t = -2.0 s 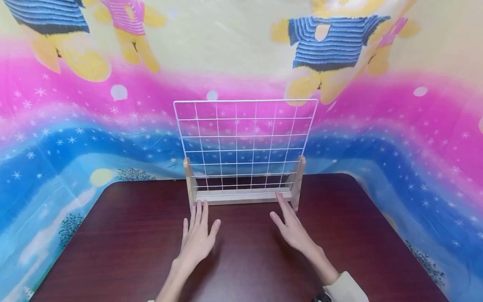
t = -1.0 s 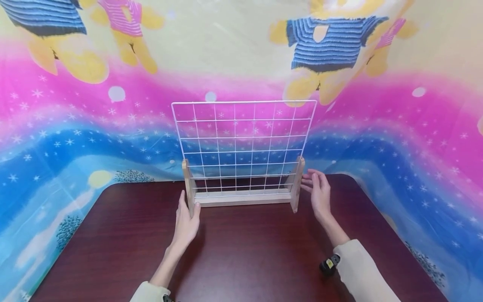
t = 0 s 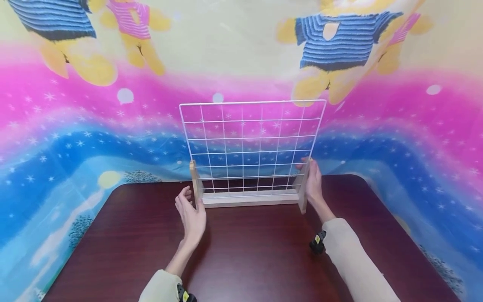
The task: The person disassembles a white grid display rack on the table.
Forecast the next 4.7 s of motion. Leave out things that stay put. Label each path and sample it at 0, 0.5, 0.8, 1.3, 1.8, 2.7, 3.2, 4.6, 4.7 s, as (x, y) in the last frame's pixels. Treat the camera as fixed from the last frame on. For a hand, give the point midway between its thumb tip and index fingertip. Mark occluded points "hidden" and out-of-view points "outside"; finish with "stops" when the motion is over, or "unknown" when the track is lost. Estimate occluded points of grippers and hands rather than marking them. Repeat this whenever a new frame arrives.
left hand: (197, 193) (216, 181) (218, 176) (218, 174) (222, 167) (224, 167) (225, 167) (225, 162) (225, 163)

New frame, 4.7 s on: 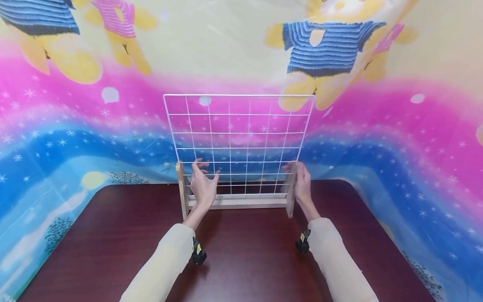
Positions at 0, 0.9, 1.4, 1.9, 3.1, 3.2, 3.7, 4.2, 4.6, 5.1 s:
white wire grid panel: (239, 148) (239, 143) (239, 140) (239, 136) (239, 129) (239, 128) (240, 126) (240, 122) (239, 118) (237, 113)
left hand: (213, 165) (212, 161) (211, 158) (212, 155) (212, 150) (212, 149) (213, 147) (212, 144) (211, 141) (209, 137)

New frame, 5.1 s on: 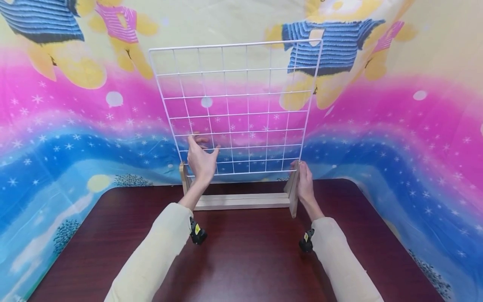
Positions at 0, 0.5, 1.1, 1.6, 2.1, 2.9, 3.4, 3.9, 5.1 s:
white wire grid panel: (239, 114) (240, 110) (241, 107) (240, 104) (240, 101) (243, 98) (238, 103) (237, 115) (232, 147)
wooden rack stand: (241, 201) (241, 201) (241, 202) (241, 202) (241, 201) (241, 202) (241, 201) (242, 202) (248, 211)
left hand: (212, 138) (212, 135) (212, 131) (211, 129) (211, 127) (212, 123) (207, 127) (205, 138) (198, 164)
right hand: (300, 163) (299, 164) (300, 164) (300, 163) (300, 163) (300, 163) (300, 165) (301, 166) (308, 184)

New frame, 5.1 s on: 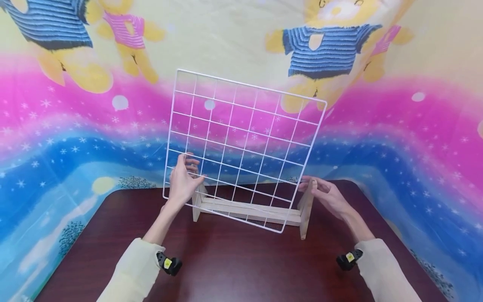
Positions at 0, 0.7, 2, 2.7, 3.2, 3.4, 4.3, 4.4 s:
white wire grid panel: (235, 148) (231, 161) (228, 189) (221, 203) (221, 210) (220, 212) (218, 225) (219, 227)
wooden rack stand: (251, 211) (259, 216) (276, 222) (282, 224) (286, 224) (289, 225) (294, 225) (295, 225)
left hand: (201, 165) (195, 175) (193, 201) (186, 209) (186, 212) (185, 213) (187, 221) (188, 221)
right hand: (309, 184) (318, 196) (340, 211) (347, 216) (353, 223) (355, 225) (362, 227) (363, 229)

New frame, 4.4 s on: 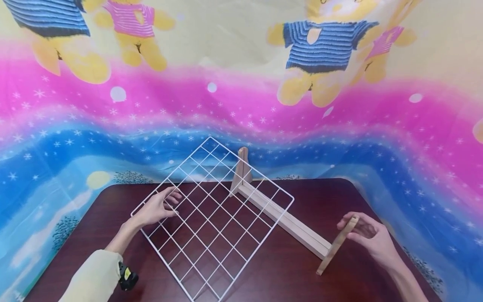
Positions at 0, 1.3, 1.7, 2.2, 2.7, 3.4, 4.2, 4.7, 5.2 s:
white wire grid panel: (210, 212) (209, 229) (209, 232) (209, 236) (209, 237) stops
wooden rack stand: (282, 217) (290, 224) stops
left hand: (181, 203) (184, 211) (184, 213) (183, 215) (183, 215) (182, 216) stops
right hand: (349, 227) (356, 243) (357, 243) (354, 244) stops

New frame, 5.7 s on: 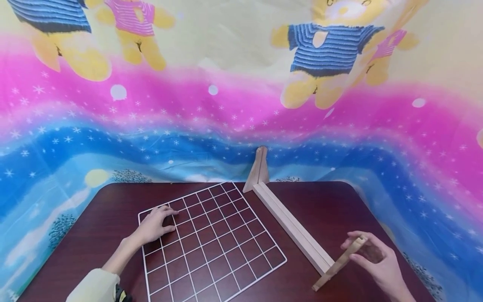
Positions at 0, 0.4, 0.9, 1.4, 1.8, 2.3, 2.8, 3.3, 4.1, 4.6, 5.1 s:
left hand: (178, 221) (182, 242) (187, 264) (186, 266) (188, 265) (187, 266) (187, 264) (186, 264) (185, 263) stops
right hand: (353, 247) (349, 247) (350, 248) (350, 248) (351, 249) (352, 250) (351, 252) (350, 253) (348, 253) (347, 256) (343, 254)

